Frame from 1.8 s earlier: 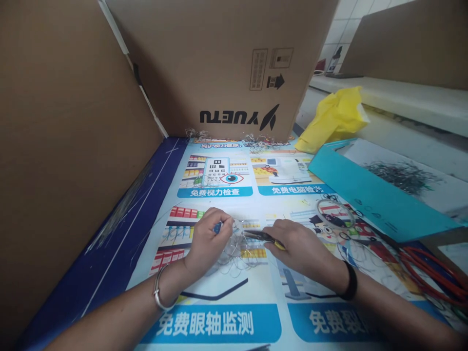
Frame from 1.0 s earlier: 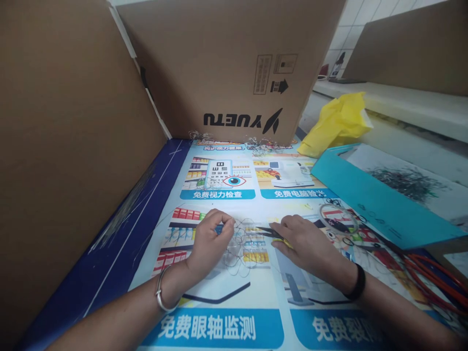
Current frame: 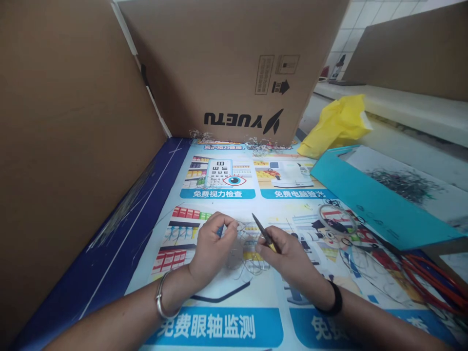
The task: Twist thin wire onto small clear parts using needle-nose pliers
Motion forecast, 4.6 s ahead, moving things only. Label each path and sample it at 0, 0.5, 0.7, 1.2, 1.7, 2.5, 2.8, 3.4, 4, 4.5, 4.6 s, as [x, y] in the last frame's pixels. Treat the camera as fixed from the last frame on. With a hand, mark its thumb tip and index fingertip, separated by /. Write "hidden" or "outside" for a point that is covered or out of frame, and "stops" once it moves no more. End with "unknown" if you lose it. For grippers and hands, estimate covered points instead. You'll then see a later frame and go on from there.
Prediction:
yellow-handled needle-nose pliers: [270, 241] [274, 234] [274, 235] [280, 239] [288, 245] [282, 241] [281, 242] stops
bunch of thin wire and small clear parts: [246, 248] [252, 249] [254, 250] [257, 251] [262, 254] [259, 258] [258, 257] stops
left hand: [233, 224]/[236, 232] [237, 226]/[239, 234] [238, 226]/[240, 233] [239, 226]/[242, 233] [245, 225]/[248, 232] [242, 233]/[247, 239] [240, 232]/[244, 238] stops
right hand: [260, 245]/[262, 247] [262, 241]/[268, 244] [262, 241]/[267, 246] [269, 247]/[274, 249] [276, 254]/[282, 252] [273, 252]/[277, 249] [271, 253]/[275, 251] stops

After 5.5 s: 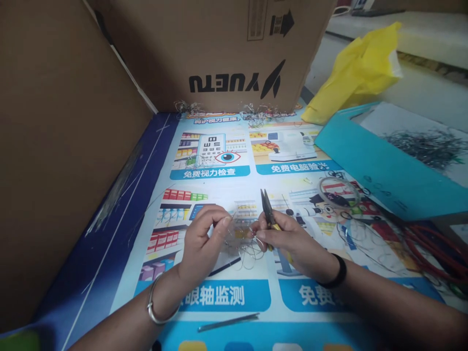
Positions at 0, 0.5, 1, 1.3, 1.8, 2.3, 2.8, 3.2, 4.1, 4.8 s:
left hand: [227, 220]/[231, 227] [227, 221]/[230, 230] [224, 219]/[228, 229] [222, 218]/[227, 228] [223, 219]/[228, 227] [225, 220]/[230, 228] [234, 227]/[241, 230] [235, 228]/[243, 231] stops
right hand: [258, 233]/[265, 231] [258, 233]/[265, 231] [258, 235]/[266, 230] [258, 236]/[265, 231] [259, 234]/[262, 228] [259, 235]/[257, 227] [257, 235]/[254, 228] [256, 235]/[252, 229] [258, 232]/[255, 222] [253, 238]/[249, 232]

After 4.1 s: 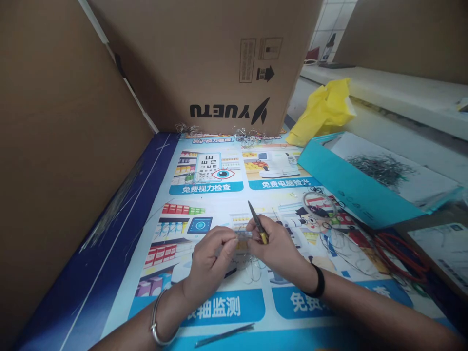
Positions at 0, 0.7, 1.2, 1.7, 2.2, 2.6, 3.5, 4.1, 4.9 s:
bunch of thin wire and small clear parts: [245, 251] [244, 254] [244, 255] [248, 256] stops
left hand: [233, 241]/[240, 241] [233, 240]/[239, 242] [233, 241]/[240, 241] [238, 244]/[246, 246] [242, 249]/[250, 250] [242, 248]/[246, 257] [237, 238]/[238, 247] [237, 238]/[242, 244] [243, 248]/[245, 257]
right hand: [252, 242]/[249, 232] [247, 247]/[244, 241] [247, 246]/[248, 242] [248, 242]/[248, 241] [248, 242]/[247, 241] [248, 244]/[253, 247] [249, 244]/[252, 242] [248, 242]/[250, 242] [248, 242]/[245, 241]

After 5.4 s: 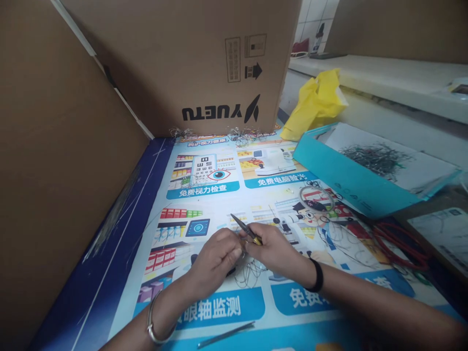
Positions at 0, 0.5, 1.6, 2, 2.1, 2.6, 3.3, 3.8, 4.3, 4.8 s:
yellow-handled needle-nose pliers: [253, 236] [253, 234] [253, 235] [253, 235] [254, 236] [257, 233] [254, 234] [253, 234] [253, 233] [258, 226]
bunch of thin wire and small clear parts: [245, 261] [245, 259] [244, 257] [244, 257] [244, 257] [242, 258] [236, 252] [237, 252] [237, 251] [236, 247]
left hand: [241, 248]/[238, 263] [238, 244]/[239, 256] [237, 244]/[242, 248] [240, 247]/[245, 253] [240, 248]/[243, 257] [230, 237]/[231, 247] [223, 234]/[225, 243] [223, 235]/[226, 244] [222, 234]/[224, 245] [221, 231]/[222, 242]
right hand: [248, 244]/[247, 246] [247, 240]/[250, 239] [248, 239]/[247, 242] [249, 240]/[252, 243] [249, 240]/[251, 242] [245, 239]/[248, 236] [260, 234]/[256, 234] [260, 235]/[255, 231] [261, 235]/[253, 227] [257, 227]/[253, 222]

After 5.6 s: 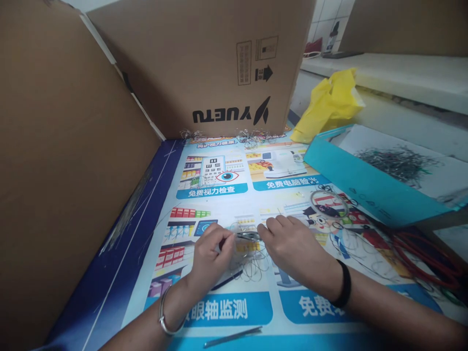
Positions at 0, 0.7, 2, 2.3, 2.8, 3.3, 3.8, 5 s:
yellow-handled needle-nose pliers: [262, 237] [262, 235] [258, 216] [244, 215] [252, 209] stops
bunch of thin wire and small clear parts: [246, 253] [246, 252] [214, 208] [216, 208] [212, 211] [213, 216] [217, 222] [220, 216]
left hand: [231, 235]/[233, 246] [232, 235]/[236, 244] [208, 196]/[208, 203] [209, 199]/[210, 205] [209, 199]/[211, 204] [212, 201]/[213, 207] [214, 204]/[216, 210] [211, 212]/[216, 209]
right hand: [270, 236]/[265, 235] [271, 237]/[264, 235] [258, 213]/[258, 203] [250, 211]/[248, 203] [219, 211]/[217, 209] [224, 215]/[215, 218] [218, 216]/[219, 222] [230, 213]/[221, 214]

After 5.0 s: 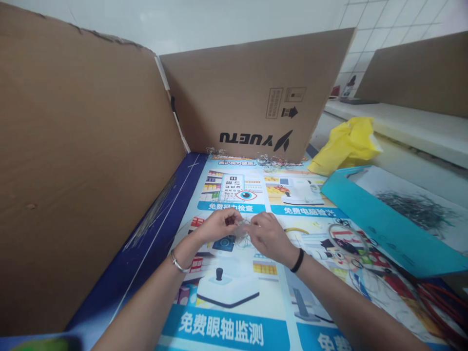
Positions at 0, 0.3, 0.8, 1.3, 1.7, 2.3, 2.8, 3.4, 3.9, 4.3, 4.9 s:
left hand: [234, 227]/[240, 225] [235, 229]/[240, 228] [239, 225]/[239, 225] [243, 230]/[244, 230] [244, 228]/[244, 227] [241, 225]/[243, 222] [239, 222]/[241, 220] [242, 223]/[242, 219] stops
right hand: [252, 231]/[244, 230] [254, 236]/[244, 234] [253, 232]/[249, 232] [248, 229]/[248, 233] [258, 221]/[256, 219] [262, 222]/[259, 223] [261, 229]/[261, 223] [259, 230]/[260, 222] [265, 224]/[262, 220] [264, 224]/[261, 219] [265, 222]/[259, 218]

